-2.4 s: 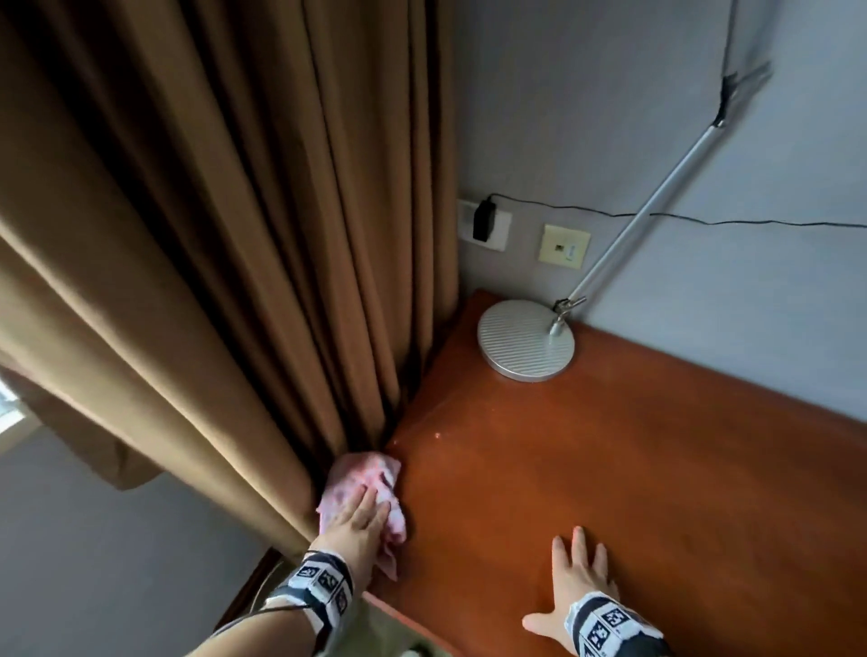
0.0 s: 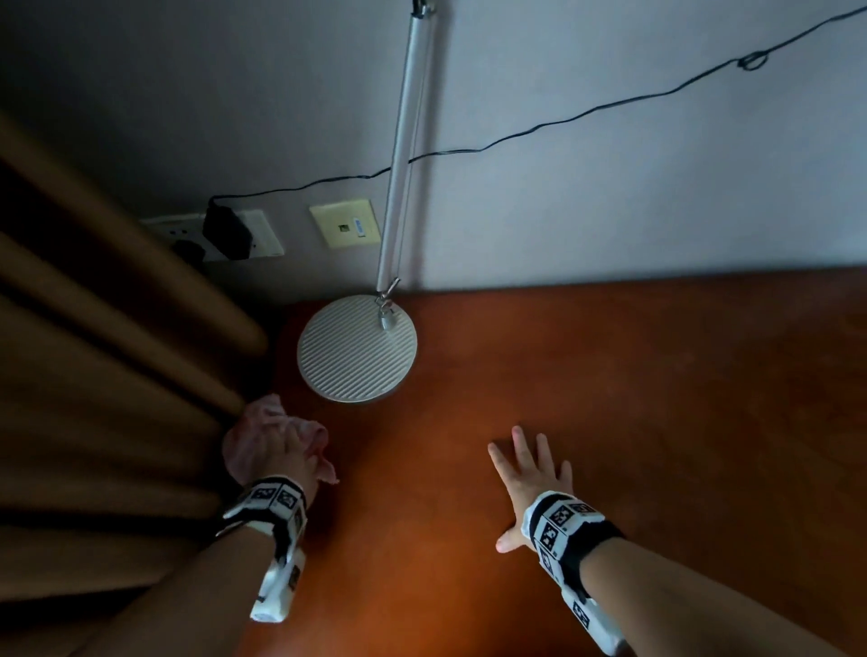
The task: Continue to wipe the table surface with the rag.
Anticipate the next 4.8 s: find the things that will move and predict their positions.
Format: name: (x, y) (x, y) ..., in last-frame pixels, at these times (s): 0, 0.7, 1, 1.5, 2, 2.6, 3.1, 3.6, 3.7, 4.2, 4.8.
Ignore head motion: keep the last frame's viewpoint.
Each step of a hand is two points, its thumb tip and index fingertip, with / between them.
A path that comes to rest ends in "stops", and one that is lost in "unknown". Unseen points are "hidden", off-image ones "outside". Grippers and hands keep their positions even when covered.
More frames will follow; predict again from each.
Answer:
pink and white rag: (274, 440) (433, 422) (420, 424) (274, 399) (329, 452) (344, 607) outside (264, 616) (294, 628) (405, 611) (595, 476)
left hand: (310, 453)/(286, 421) (469, 474)/(468, 417) (456, 457)/(442, 473) (312, 411)/(285, 394) (367, 483)/(352, 438) outside/(361, 652) outside/(279, 655) (308, 648)/(293, 576) outside/(341, 648) outside/(461, 595) (647, 536)/(640, 468)
right hand: (503, 554)/(493, 446) (501, 552)/(491, 440) (502, 551)/(491, 441) (502, 552)/(491, 441) (499, 552)/(490, 437) (501, 554)/(493, 441) (499, 560)/(502, 486) (500, 638)/(506, 540) (505, 642)/(507, 545) (588, 649)/(587, 525) (741, 618)/(731, 507)

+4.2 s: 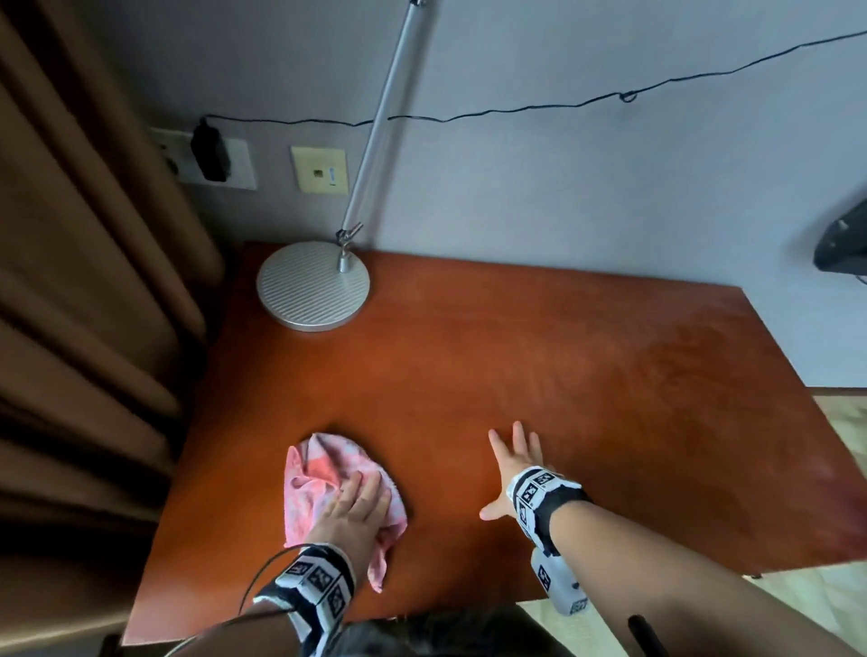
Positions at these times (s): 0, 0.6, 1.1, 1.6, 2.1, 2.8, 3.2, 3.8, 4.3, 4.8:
pink and white rag: (339, 493) (504, 404) (412, 427) (397, 361) (411, 290) (408, 328) (294, 412) (241, 338) (241, 273) (237, 295)
left hand: (392, 574)/(389, 483) (538, 448)/(538, 400) (445, 432)/(433, 390) (434, 391)/(421, 343) (441, 315)/(433, 277) (442, 357)/(434, 317) (341, 435)/(326, 399) (266, 360)/(249, 350) (258, 278)/(253, 262) (246, 313)/(247, 289)
right hand: (487, 517)/(495, 432) (597, 500)/(598, 427) (528, 429)/(518, 359) (523, 406)/(494, 358) (521, 389)/(486, 355) (520, 389)/(515, 335) (484, 402)/(485, 345) (370, 406)/(419, 356) (386, 415)/(415, 360) (386, 417)/(416, 357)

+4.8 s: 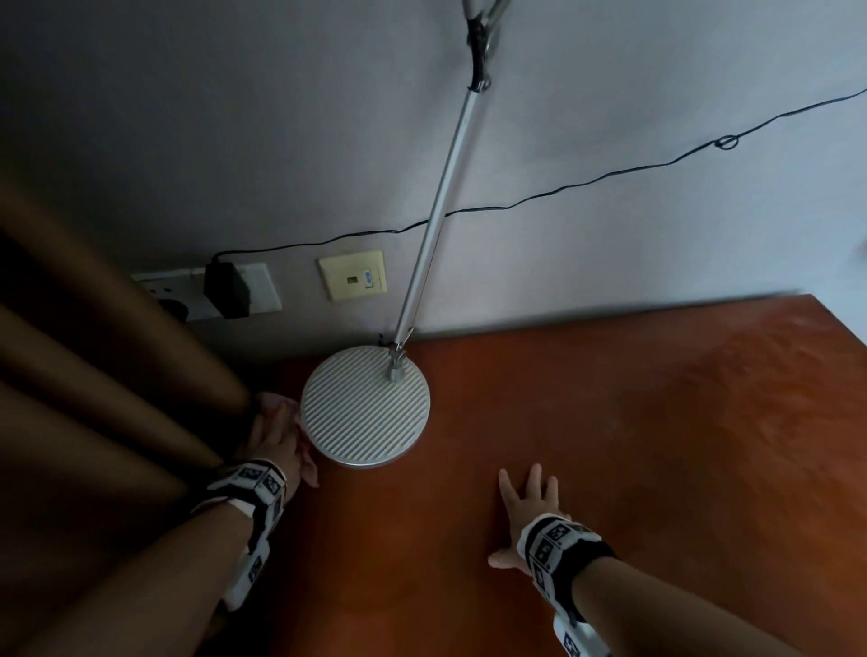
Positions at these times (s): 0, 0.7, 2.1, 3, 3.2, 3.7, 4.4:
pink and white rag: (279, 431) (416, 487) (330, 612) (627, 598) (638, 570) (639, 548) (685, 483)
left hand: (295, 452)/(287, 418) (463, 520)/(453, 461) (405, 628)/(371, 567) (686, 593)/(637, 551) (694, 566)/(648, 525) (734, 608)/(673, 551) (754, 521)/(716, 463)
right hand: (494, 564)/(504, 470) (563, 553)/(563, 454) (573, 567)/(572, 474) (769, 548)/(731, 460) (768, 548)/(729, 460) (771, 549)/(731, 460) outside/(848, 484)

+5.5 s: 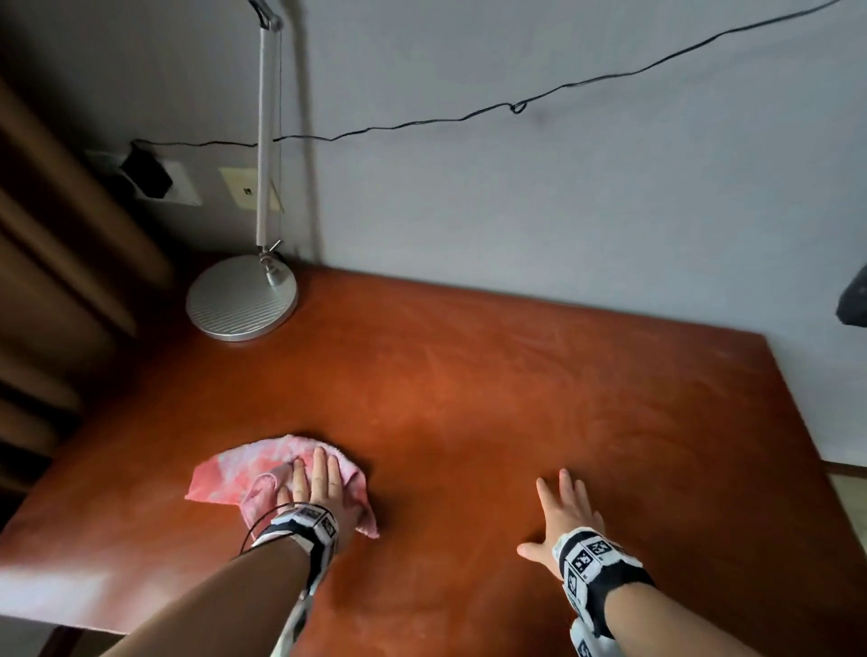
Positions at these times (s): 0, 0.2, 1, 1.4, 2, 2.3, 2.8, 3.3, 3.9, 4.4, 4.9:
pink and white rag: (282, 478) (311, 429) (505, 435) (446, 530) (377, 446) (426, 384) (515, 399) (547, 435) (528, 551) (596, 431) (575, 455)
left hand: (356, 515)/(330, 501) (379, 445)/(351, 410) (569, 476)/(541, 427) (517, 595)/(486, 521) (444, 464)/(404, 431) (501, 404)/(467, 372) (582, 446)/(556, 401) (617, 467)/(579, 427) (622, 583)/(564, 550) (668, 467)/(630, 424) (626, 502)/(597, 456)
right hand: (521, 544)/(541, 475) (553, 568)/(581, 497) (658, 554)/(664, 478) (604, 540)/(598, 467) (618, 556)/(625, 490) (666, 605)/(671, 532) (717, 608)/(730, 521) (800, 617)/(770, 522) (769, 614)/(733, 515) (809, 615)/(782, 571) (720, 542)/(725, 476)

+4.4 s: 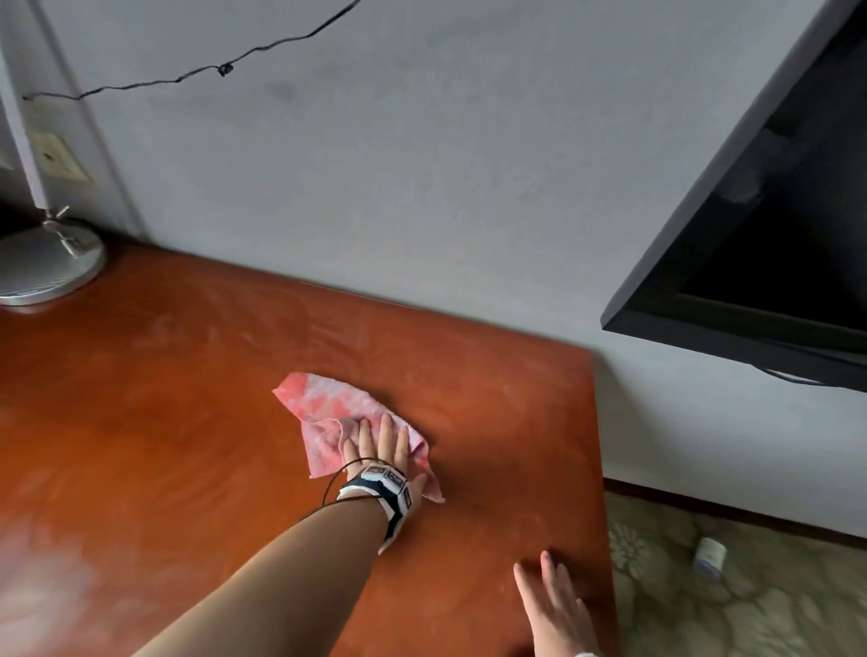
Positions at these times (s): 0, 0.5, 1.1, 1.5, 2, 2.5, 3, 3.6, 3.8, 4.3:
pink and white rag: (352, 428) (313, 441) (408, 328) (423, 329) (268, 321) (349, 300) (477, 345) (534, 560) (463, 535) outside
left hand: (423, 473)/(400, 425) (350, 505)/(352, 456) (440, 387)/(437, 347) (452, 385)/(449, 345) (328, 372)/(313, 336) (406, 357)/(397, 321) (521, 406)/(515, 364) outside/(552, 611) (465, 598)/(469, 529) outside
right hand: (515, 651)/(518, 600) (441, 559)/(482, 488) (448, 557)/(482, 487) (448, 562)/(481, 490) (397, 518)/(433, 452) (450, 579)/(526, 520) (488, 617)/(519, 526) (592, 581)/(602, 529) (550, 649)/(561, 560) outside/(617, 612)

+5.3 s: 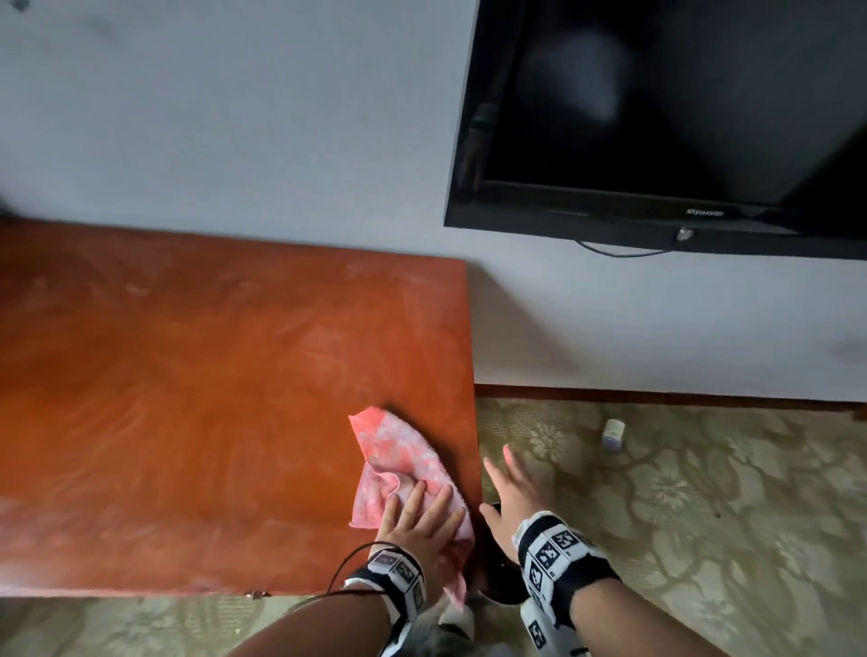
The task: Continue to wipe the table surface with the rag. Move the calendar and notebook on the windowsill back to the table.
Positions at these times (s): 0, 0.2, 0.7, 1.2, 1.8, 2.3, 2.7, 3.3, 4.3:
pink and white rag: (405, 481) (412, 456) (416, 435) (388, 449) (352, 457) (170, 453) hidden hidden hidden
left hand: (451, 558)/(461, 505) (454, 528)/(458, 478) (461, 500)/(455, 446) (396, 526)/(401, 462) (313, 500)/(318, 465) outside outside unknown
right hand: (482, 498)/(483, 448) (465, 478)/(459, 435) (487, 470)/(472, 428) (443, 494)/(424, 446) (376, 481)/(382, 468) outside outside unknown

